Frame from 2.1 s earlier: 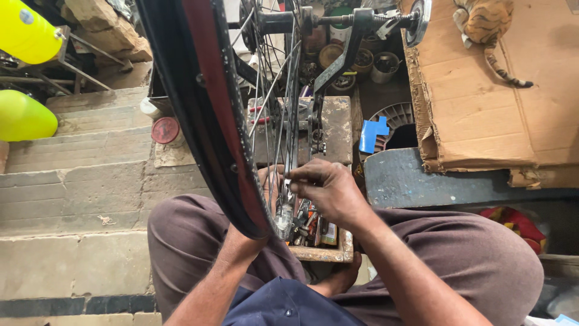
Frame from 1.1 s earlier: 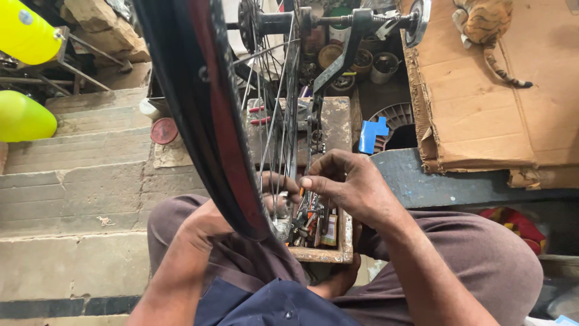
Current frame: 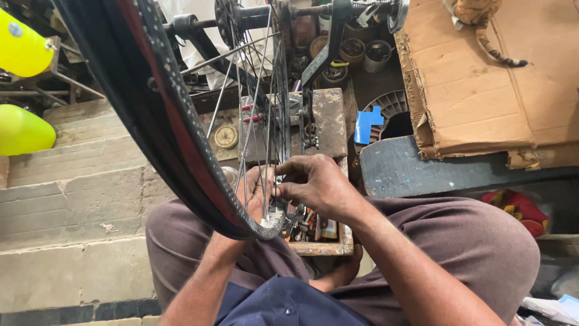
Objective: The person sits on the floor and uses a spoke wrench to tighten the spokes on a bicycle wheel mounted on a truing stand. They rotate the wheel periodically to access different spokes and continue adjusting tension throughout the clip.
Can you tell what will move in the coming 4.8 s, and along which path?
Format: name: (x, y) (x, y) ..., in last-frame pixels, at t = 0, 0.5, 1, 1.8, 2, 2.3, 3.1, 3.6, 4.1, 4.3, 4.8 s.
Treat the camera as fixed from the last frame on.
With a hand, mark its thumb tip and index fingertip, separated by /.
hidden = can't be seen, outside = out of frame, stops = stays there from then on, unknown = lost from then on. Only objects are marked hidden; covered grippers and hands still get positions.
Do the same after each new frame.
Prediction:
black spoked bicycle wheel with red rim tape: (183, 109) (179, 111) (177, 114) (175, 111) (152, 110) (138, 108) (126, 106) (119, 106) (111, 98) (111, 96) (104, 112)
round metal spoke wrench: (275, 185) (279, 185) (274, 187) (281, 196) (277, 190) (273, 193) (274, 194) (273, 193) (269, 177) (270, 174) (276, 192)
left hand: (269, 176)/(273, 177) (271, 175)/(270, 181) (268, 185)/(266, 175) (279, 179)/(266, 180) (277, 178)/(276, 181) (268, 185)/(258, 183) (270, 191)/(282, 186) (269, 187)/(270, 178) (263, 171)/(260, 160) (266, 173)/(264, 165) (271, 190)/(274, 182)
right hand: (284, 191)/(281, 175) (283, 194)/(277, 177) (280, 191)/(276, 181) (287, 203)/(279, 169) (278, 192)/(276, 176) (278, 197)/(275, 181) (278, 196)/(273, 179) (278, 199)/(271, 177) (289, 192)/(275, 175) (291, 191)/(278, 170) (283, 205)/(271, 180)

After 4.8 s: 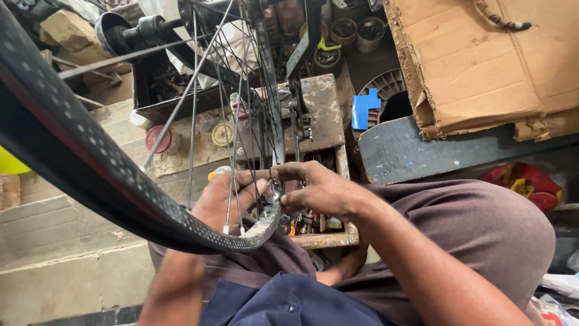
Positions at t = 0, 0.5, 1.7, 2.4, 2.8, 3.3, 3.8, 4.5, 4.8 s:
black spoked bicycle wheel with red rim tape: (89, 127) (85, 134) (106, 110) (127, 113) (106, 118) (115, 117) (114, 120) (150, 106) (144, 108)
round metal spoke wrench: (274, 189) (272, 194) (278, 190) (275, 189) (293, 168) (274, 183) (267, 186) (264, 204) (281, 200)
left hand: (268, 187)/(272, 179) (267, 177)/(269, 185) (276, 179)/(270, 184) (267, 173)/(266, 176) (260, 171)/(256, 154) (262, 172)/(265, 167) (256, 186)/(256, 178) (240, 181)/(273, 173) (277, 203)/(264, 189)
right hand: (282, 202)/(268, 177) (268, 196)/(263, 183) (275, 190)/(270, 176) (283, 194)/(272, 178) (288, 170)/(283, 162) (276, 178)/(272, 172) (276, 187)/(281, 176) (287, 203)/(279, 200) (291, 204)/(282, 192)

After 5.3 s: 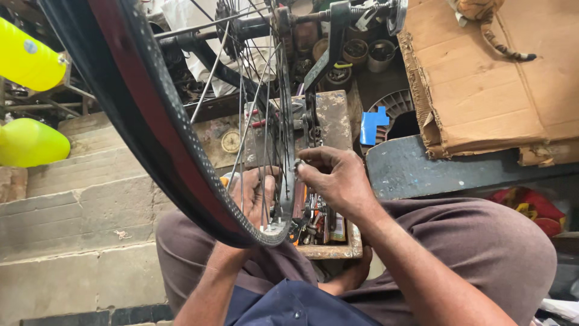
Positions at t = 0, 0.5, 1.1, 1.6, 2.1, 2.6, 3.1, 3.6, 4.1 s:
black spoked bicycle wheel with red rim tape: (181, 116) (176, 117) (199, 114) (227, 87) (250, 64) (255, 49) (244, 51) (219, 89) (207, 103)
round metal spoke wrench: (298, 166) (286, 193) (289, 198) (298, 208) (299, 198) (302, 200) (298, 202) (299, 168) (286, 186)
left hand: (269, 179)/(271, 174) (271, 179)/(278, 181) (290, 196)/(277, 188) (299, 195)/(285, 188) (294, 201)/(286, 198) (303, 192)/(295, 187) (297, 197)/(288, 186) (277, 186)/(273, 167) (274, 179)/(274, 172)
right hand: (298, 171)/(297, 157) (292, 196)/(285, 179) (291, 203)/(284, 186) (302, 211)/(287, 189) (303, 204)/(294, 184) (307, 204)/(294, 184) (305, 205)/(298, 191) (301, 174)/(302, 160) (290, 189)/(285, 176)

